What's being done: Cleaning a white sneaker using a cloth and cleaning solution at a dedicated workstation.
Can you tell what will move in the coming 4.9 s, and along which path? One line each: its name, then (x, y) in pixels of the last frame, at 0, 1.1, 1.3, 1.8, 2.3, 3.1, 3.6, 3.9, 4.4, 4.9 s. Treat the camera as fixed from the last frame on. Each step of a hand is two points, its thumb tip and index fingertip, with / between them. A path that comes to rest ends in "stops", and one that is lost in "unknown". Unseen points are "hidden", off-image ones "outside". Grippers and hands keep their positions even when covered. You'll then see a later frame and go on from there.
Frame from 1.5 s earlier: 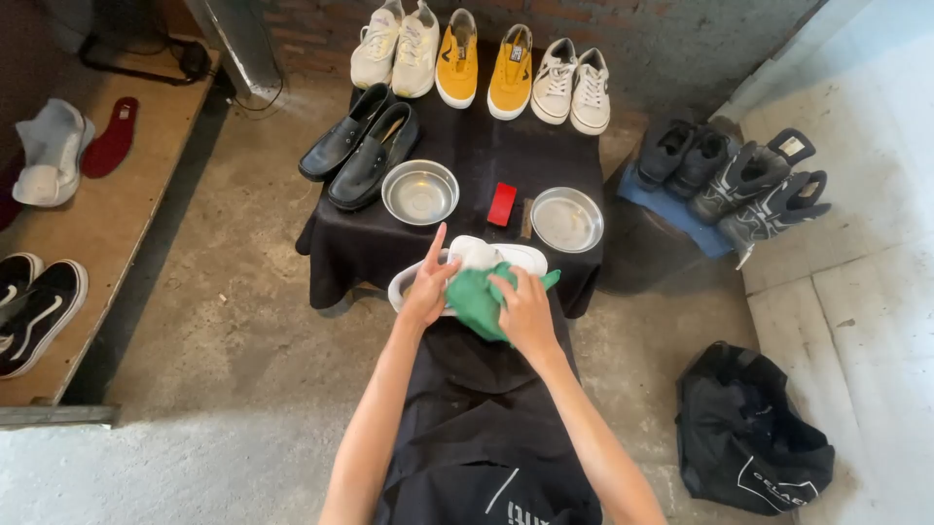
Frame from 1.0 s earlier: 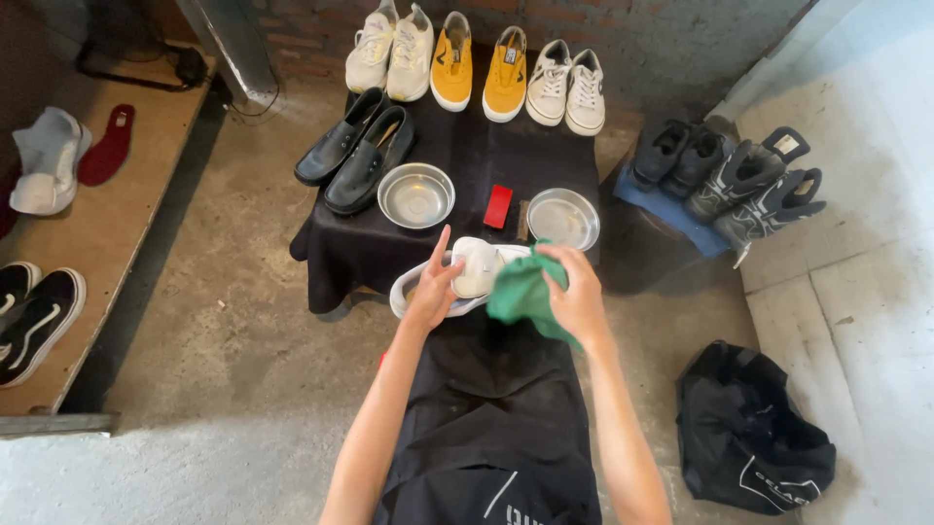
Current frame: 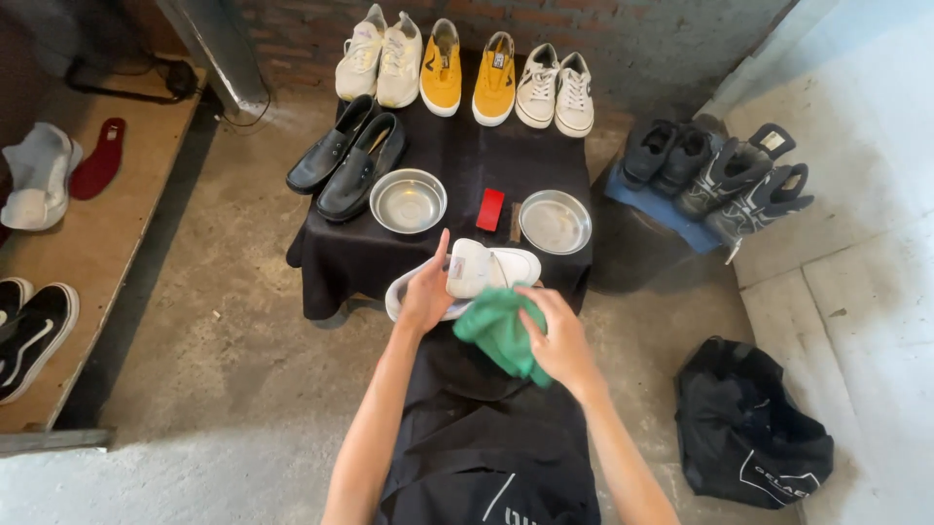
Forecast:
green cloth: (502, 330) (530, 293) (538, 296) (507, 279) (526, 286) (532, 293) (566, 303) (556, 298) (478, 315) (554, 345)
left hand: (444, 255)/(445, 230) (464, 266)/(454, 233) (469, 269)/(463, 239) (466, 266)/(460, 237) (474, 270)/(472, 241) (484, 278)/(467, 234) (481, 276)/(467, 234) (474, 273)/(452, 231) (464, 258)/(467, 233) (490, 271)/(465, 223)
right hand: (520, 314)/(515, 290) (539, 274)/(549, 260) (542, 268)/(564, 269) (491, 274)/(519, 251) (525, 274)/(548, 264) (520, 280)/(555, 263) (572, 287)/(587, 273) (545, 265)/(561, 265) (461, 307)/(476, 287) (532, 319)/(545, 303)

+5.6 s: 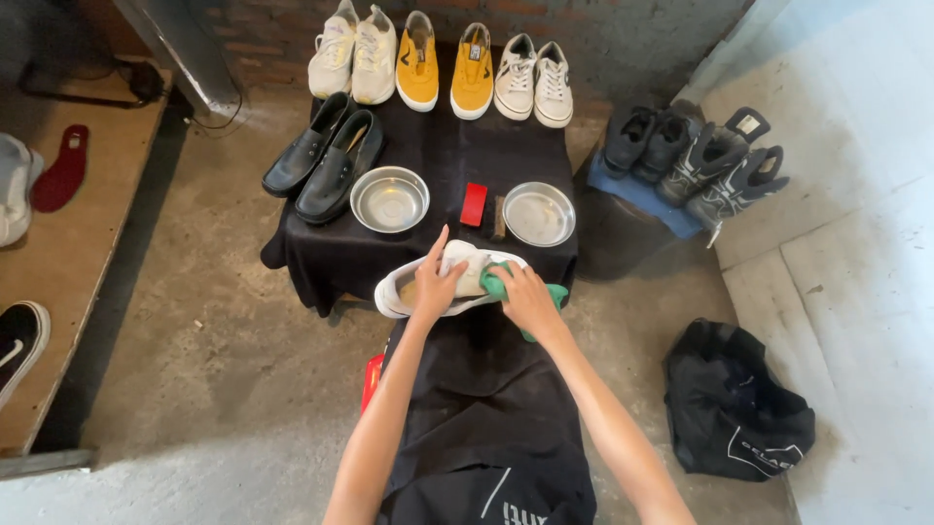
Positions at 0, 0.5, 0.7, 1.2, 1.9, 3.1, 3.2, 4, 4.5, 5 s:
white sneaker with maroon stripe: (455, 280) (454, 283) (451, 276) (450, 275) (461, 273) (449, 315) (442, 313) (434, 283) (444, 275) (446, 274)
green cloth: (511, 292) (526, 306) (555, 351) (518, 398) stops
red scrub brush: (473, 204) (473, 204) (473, 204) (473, 204) (473, 204) (473, 204) (473, 204) (473, 204) (470, 200) (506, 195)
left hand: (464, 266)/(444, 228) (465, 268)/(450, 229) (448, 255)/(425, 220) (444, 256)/(420, 224) (472, 296)/(451, 211) (456, 287)/(466, 223) (457, 296)/(469, 229) (425, 235)/(432, 196) (447, 254)/(447, 191) (456, 256)/(451, 189)
right hand: (506, 294)/(490, 271) (525, 315)/(507, 301) (537, 342)/(524, 323) (507, 269)/(503, 287) (487, 260)/(512, 247) (485, 224)/(507, 206) (492, 229)/(519, 214) (484, 246)/(485, 185) (462, 229)/(463, 188) (490, 216)/(507, 174)

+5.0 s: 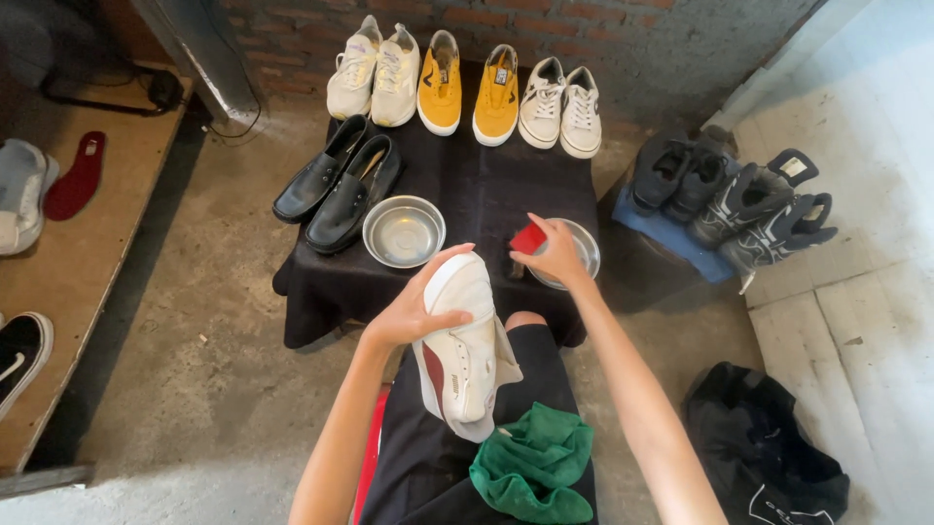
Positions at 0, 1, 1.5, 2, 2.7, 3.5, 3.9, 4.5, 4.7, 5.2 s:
red scrub brush: (528, 239) (571, 250) (565, 261) (574, 259) (559, 253) (473, 299) (497, 279) (506, 278) (477, 306) (466, 328)
left hand: (474, 324)/(472, 247) (478, 307)/(467, 235) (477, 316)/(465, 239) (460, 291)/(459, 242) (424, 255)/(465, 238) (439, 245)/(485, 232) (430, 248)/(490, 234) stops
right hand: (510, 258)/(530, 213) (545, 258)/(587, 230) (542, 272)/(582, 237) (548, 262)/(595, 236) (531, 255)/(576, 222) (451, 321)/(470, 248) (461, 303)/(497, 236) (471, 290)/(520, 227) (453, 322)/(477, 259) (443, 344)/(464, 277)

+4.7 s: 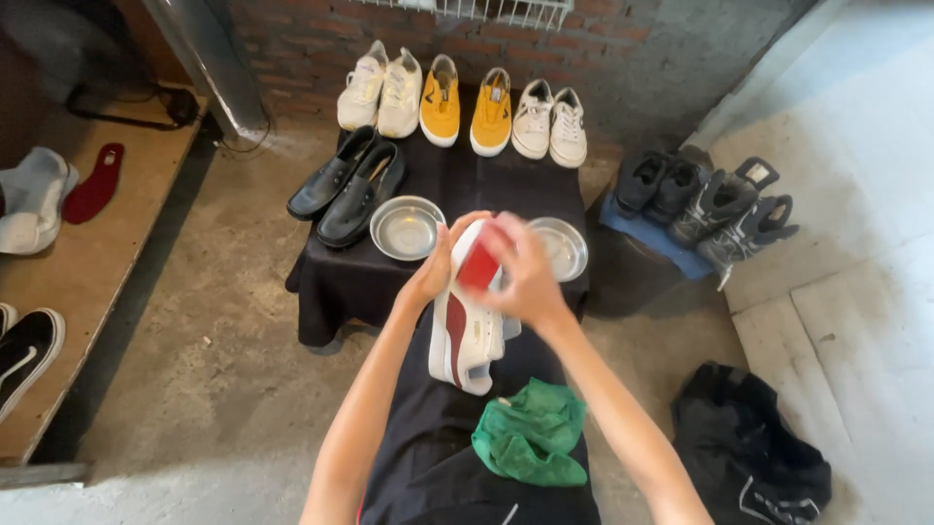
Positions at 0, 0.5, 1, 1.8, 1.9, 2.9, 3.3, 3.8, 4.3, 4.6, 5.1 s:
red scrub brush: (483, 258) (473, 277) (506, 237) (467, 284) (500, 243) (492, 256) (474, 278) (512, 237) (475, 282) (480, 270) (493, 238)
left hand: (438, 221)/(493, 214) (435, 222)/(489, 215) (432, 225)/(488, 215) (427, 227)/(486, 215) (428, 228)/(487, 215) (433, 231)/(484, 220) (437, 228)/(483, 219) (440, 230)/(487, 221) (442, 225)/(487, 218) (443, 225)/(484, 219) (446, 220)/(472, 213)
right hand: (459, 289)/(481, 230) (450, 309)/(469, 245) (474, 262)/(522, 207) (451, 310)/(469, 246) (468, 267)/(514, 211) (458, 283)/(496, 225) (453, 316)/(470, 251) (477, 261)/(523, 207) (450, 317)/(467, 255) (451, 304)/(474, 239) (466, 252)/(502, 206)

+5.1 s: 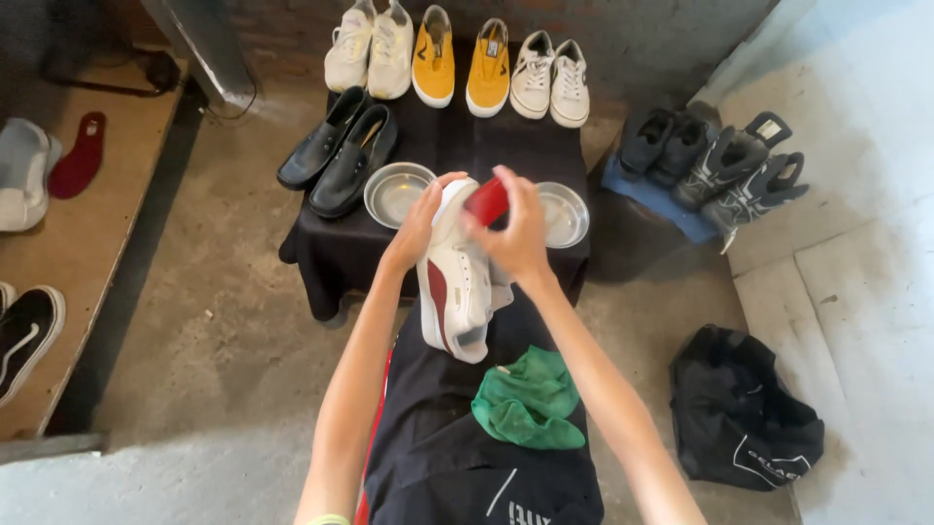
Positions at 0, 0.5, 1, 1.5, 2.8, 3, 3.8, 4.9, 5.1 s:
red scrub brush: (487, 203) (501, 195) (494, 200) (500, 211) (505, 204) (500, 209) (483, 237) (507, 208) (483, 234)
left hand: (437, 185)/(465, 176) (451, 189)/(463, 170) (458, 197)/(469, 176) (452, 193)/(468, 174) (455, 182)/(492, 177) (464, 185)/(493, 174) (480, 199)/(493, 171) (482, 195)/(500, 174) (476, 189)/(495, 171)
right hand: (460, 218)/(497, 168) (472, 198)/(509, 163) (471, 210)/(501, 164) (494, 199)/(491, 193) (463, 234)/(513, 168) (465, 241)/(509, 172) (458, 275)/(478, 203) (476, 232)/(519, 169) (462, 266)/(481, 203)

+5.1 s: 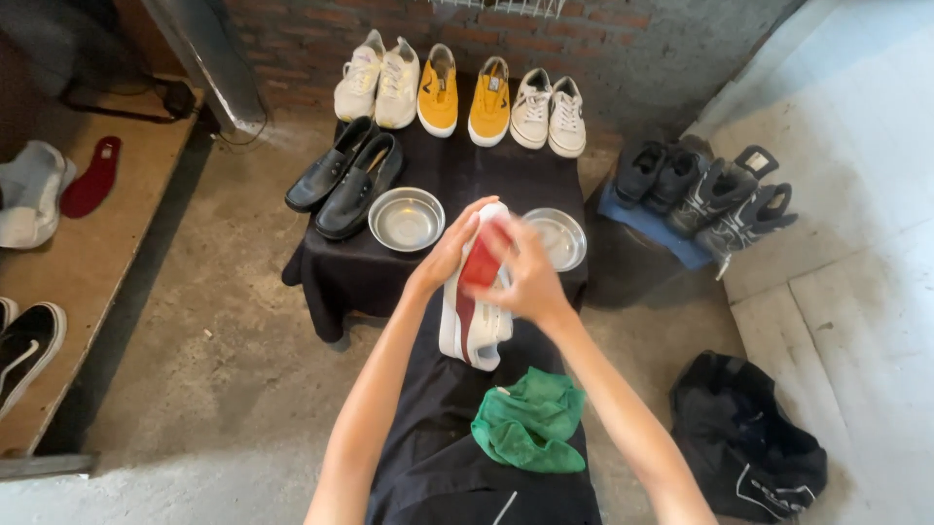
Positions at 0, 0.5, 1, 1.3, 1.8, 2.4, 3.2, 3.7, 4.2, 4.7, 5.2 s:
red scrub brush: (485, 257) (488, 250) (494, 247) (484, 261) (491, 249) (518, 226) (473, 273) (503, 238) (476, 273) (508, 241) (484, 266)
right hand: (464, 288)/(483, 227) (460, 277)/(490, 221) (468, 277)/(496, 222) (463, 291)/(487, 234) (461, 277)/(491, 221) (484, 246)/(534, 193) (451, 309)/(462, 249) (475, 263)/(517, 206) (453, 306)/(469, 245) (478, 264)/(521, 207) (462, 300)/(477, 240)

